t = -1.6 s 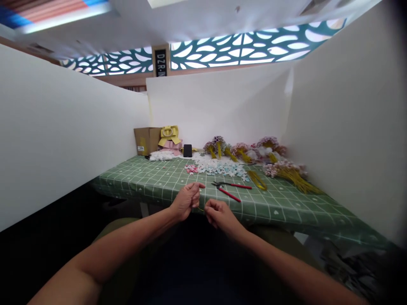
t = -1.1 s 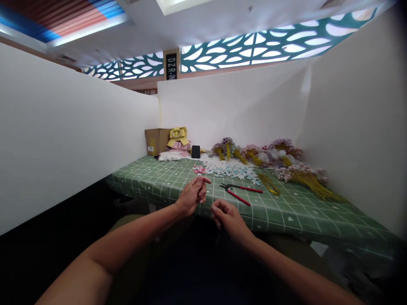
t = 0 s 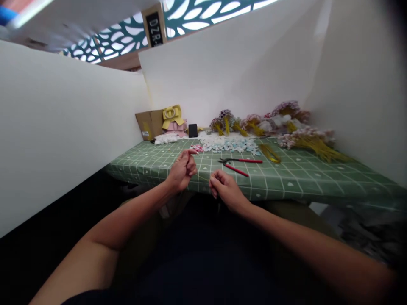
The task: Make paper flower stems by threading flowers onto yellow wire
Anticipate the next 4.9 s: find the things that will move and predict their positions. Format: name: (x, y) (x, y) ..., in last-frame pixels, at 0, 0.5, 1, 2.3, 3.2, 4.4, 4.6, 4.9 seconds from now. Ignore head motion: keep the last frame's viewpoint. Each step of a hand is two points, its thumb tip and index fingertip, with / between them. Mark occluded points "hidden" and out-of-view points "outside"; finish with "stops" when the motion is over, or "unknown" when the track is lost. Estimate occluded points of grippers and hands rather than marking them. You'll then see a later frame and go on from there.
left hand: (189, 149)/(195, 154) (189, 150)/(196, 153) (183, 149)/(189, 151) (208, 148)/(208, 149) (175, 144)/(175, 142) (176, 146)/(173, 142) stops
right hand: (209, 177)/(213, 182) (211, 176)/(215, 179) (214, 176)/(218, 178) (257, 166)/(262, 167) (243, 167)/(249, 173) stops

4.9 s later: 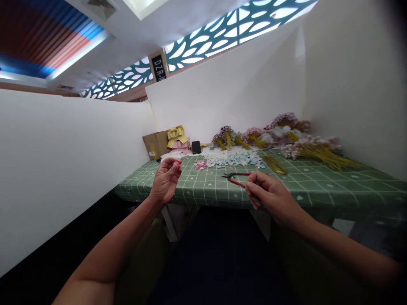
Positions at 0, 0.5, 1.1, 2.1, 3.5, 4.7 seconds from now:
left hand: (178, 165)/(175, 161) (177, 164)/(174, 160) (176, 164)/(173, 160) (176, 164)/(173, 161) (185, 171)/(180, 164) (183, 168)/(182, 163)

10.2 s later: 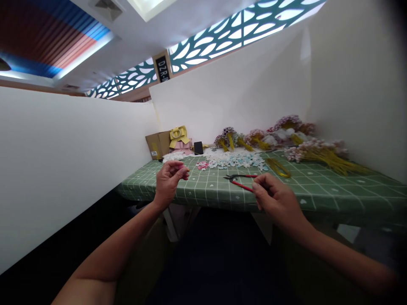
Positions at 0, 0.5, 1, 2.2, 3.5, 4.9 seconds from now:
thin yellow wire: (220, 176) (222, 175) (220, 175) (220, 172) (221, 172) (189, 202)
left hand: (187, 169)/(182, 165) (191, 173)/(188, 169) (192, 174)/(187, 170) (187, 171)/(186, 165) (188, 171)/(189, 165) (218, 200)/(225, 209)
right hand: (252, 184)/(256, 190) (259, 175)/(261, 182) (257, 176)/(262, 182) (262, 174)/(268, 177) (261, 174)/(264, 178) (218, 218)/(222, 226)

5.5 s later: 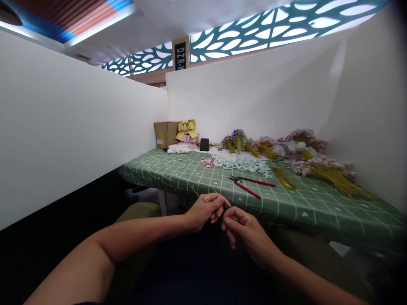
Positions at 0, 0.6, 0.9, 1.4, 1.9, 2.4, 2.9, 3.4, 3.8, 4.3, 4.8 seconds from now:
thin yellow wire: (197, 194) (220, 205) (221, 207) (220, 209) (221, 208) (223, 201) (261, 185) hidden hidden hidden hidden
small white paper flower: hidden hidden hidden hidden hidden hidden hidden hidden hidden (219, 162) (219, 172)
left hand: (225, 196)/(228, 206) (217, 186)/(219, 196) (218, 188)/(220, 198) (219, 188)/(220, 199) (219, 187)/(219, 197) (224, 178)/(230, 182) (223, 166)/(223, 165) (220, 164)/(220, 161) (221, 162)/(219, 162) (222, 161)/(218, 162) (221, 170)/(218, 172)
right hand: (225, 217)/(227, 223) (226, 219)/(227, 219) (227, 227)/(227, 226) (225, 228)/(225, 228) (225, 223)/(224, 225) (236, 203)/(234, 210) (269, 178)/(268, 183) (285, 173)/(282, 178) (281, 176)/(278, 181) (267, 182)/(265, 188) (225, 176)/(224, 182)

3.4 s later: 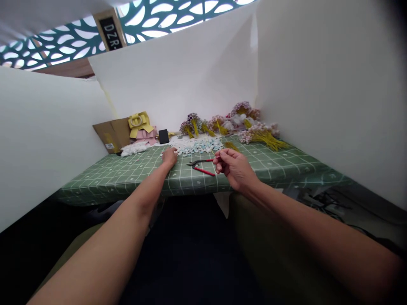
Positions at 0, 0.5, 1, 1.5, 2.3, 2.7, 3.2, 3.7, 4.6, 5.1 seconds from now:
small white paper flower: hidden hidden (173, 153) (163, 167) (168, 174) (164, 171) (165, 173) (167, 173) (161, 181) (160, 187)
left hand: (177, 154)/(178, 151) (178, 152)/(177, 152) (175, 152)/(172, 154) (164, 165)/(163, 167) (170, 177)/(176, 178) (166, 176)/(172, 173) (167, 176)/(166, 175) (165, 170)/(169, 174) (157, 164)/(165, 167) (155, 163)/(161, 174)
right hand: (218, 150)/(219, 155) (217, 154)/(217, 159) (207, 163)/(209, 169) (165, 170)/(167, 177) (170, 169)/(172, 169) (165, 174)/(169, 171) (168, 173)/(168, 174) (171, 175)/(168, 175) (160, 180)/(163, 180) (161, 183)/(163, 184)

